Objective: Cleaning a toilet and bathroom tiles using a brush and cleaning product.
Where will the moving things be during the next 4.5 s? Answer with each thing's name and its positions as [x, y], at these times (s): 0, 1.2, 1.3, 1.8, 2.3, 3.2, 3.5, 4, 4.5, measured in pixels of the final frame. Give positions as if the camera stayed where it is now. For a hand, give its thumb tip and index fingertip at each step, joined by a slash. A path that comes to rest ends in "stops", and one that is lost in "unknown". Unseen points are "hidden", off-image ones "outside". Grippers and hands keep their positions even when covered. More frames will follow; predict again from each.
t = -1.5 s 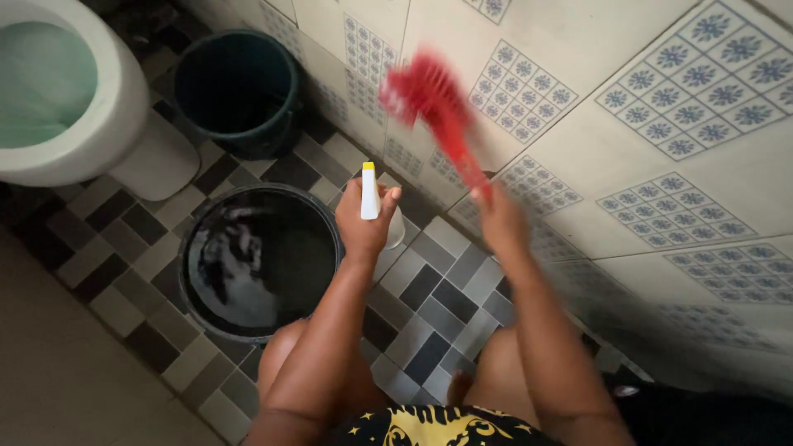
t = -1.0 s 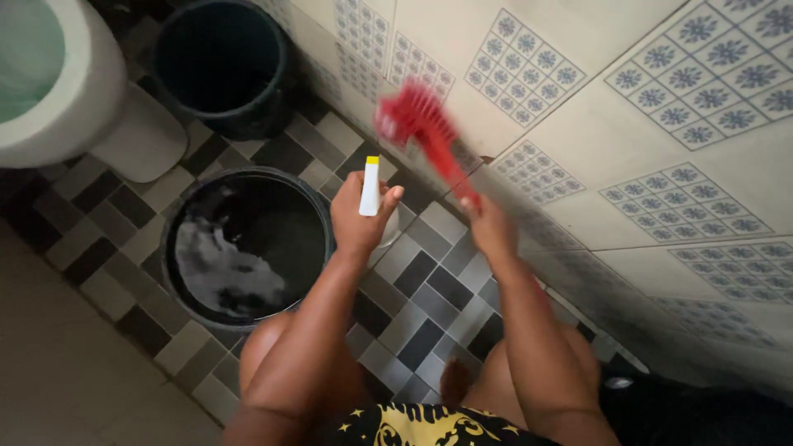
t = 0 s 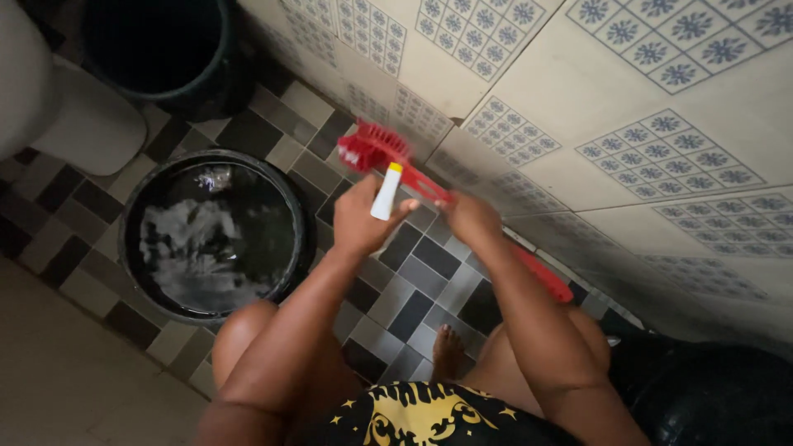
red toilet brush: [436, 195] [504, 170] [526, 161] [475, 166] [453, 168] [404, 135] [392, 125] [407, 152] [432, 225]
white spray bottle with yellow nozzle: [385, 204] [368, 198] [363, 195] [362, 192] [353, 190] [334, 179] [332, 180] [331, 176] [376, 199]
left hand: [418, 203]/[384, 194] [395, 188]/[371, 188] [392, 187]/[366, 186] [391, 184]/[367, 186] [383, 178]/[356, 182] [363, 166]/[337, 172] [359, 168]/[332, 169] [363, 163]/[331, 167] [408, 198]/[378, 193]
right hand: [437, 202]/[449, 203] [521, 190]/[532, 212] [531, 186]/[536, 208] [493, 181]/[499, 196] [464, 181]/[473, 193] [415, 157]/[423, 156] [397, 142]/[407, 148] [416, 163]/[425, 167] [436, 230]/[445, 231]

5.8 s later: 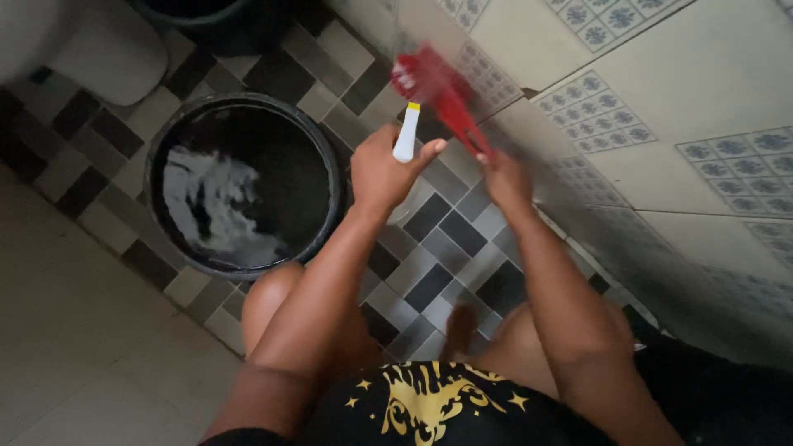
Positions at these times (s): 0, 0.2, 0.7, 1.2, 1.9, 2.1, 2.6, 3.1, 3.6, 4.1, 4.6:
red toilet brush: [476, 141] [472, 133] [444, 83] [447, 92] [476, 141] [499, 165] [490, 187] [458, 158] [453, 161] [415, 113] [444, 141]
white spray bottle with yellow nozzle: [404, 149] [407, 150] [369, 131] [372, 130] [375, 138] [377, 138] [379, 142] [371, 138] [353, 140] [354, 134] [351, 129]
left hand: [444, 145]/[403, 151] [445, 150]/[404, 150] [402, 114]/[372, 123] [405, 115]/[374, 110] [410, 124]/[375, 131] [411, 129]/[378, 130] [413, 136]/[376, 138] [403, 126]/[372, 128] [385, 124]/[356, 135] [389, 119]/[354, 125] [384, 109]/[356, 121]
right hand: [478, 156]/[486, 163] [476, 150]/[486, 148] [446, 104]/[455, 100] [448, 115]/[453, 125] [485, 159]/[494, 163] [508, 178]/[511, 179] [499, 185]/[506, 189] [458, 163]/[466, 170] [458, 168]/[456, 159] [418, 126]/[424, 136] [453, 172]/[453, 179]

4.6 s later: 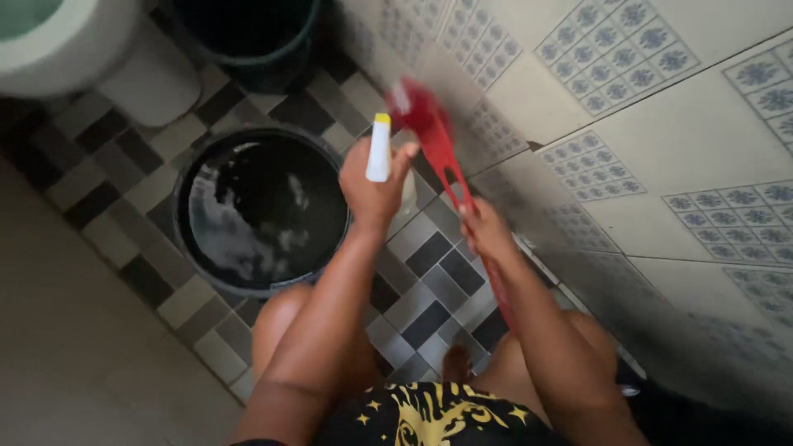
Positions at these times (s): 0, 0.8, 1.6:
red toilet brush: [454, 183] [463, 100] [435, 178]
right hand: [461, 212]/[460, 218] [465, 128]/[479, 126] [439, 198]/[444, 190]

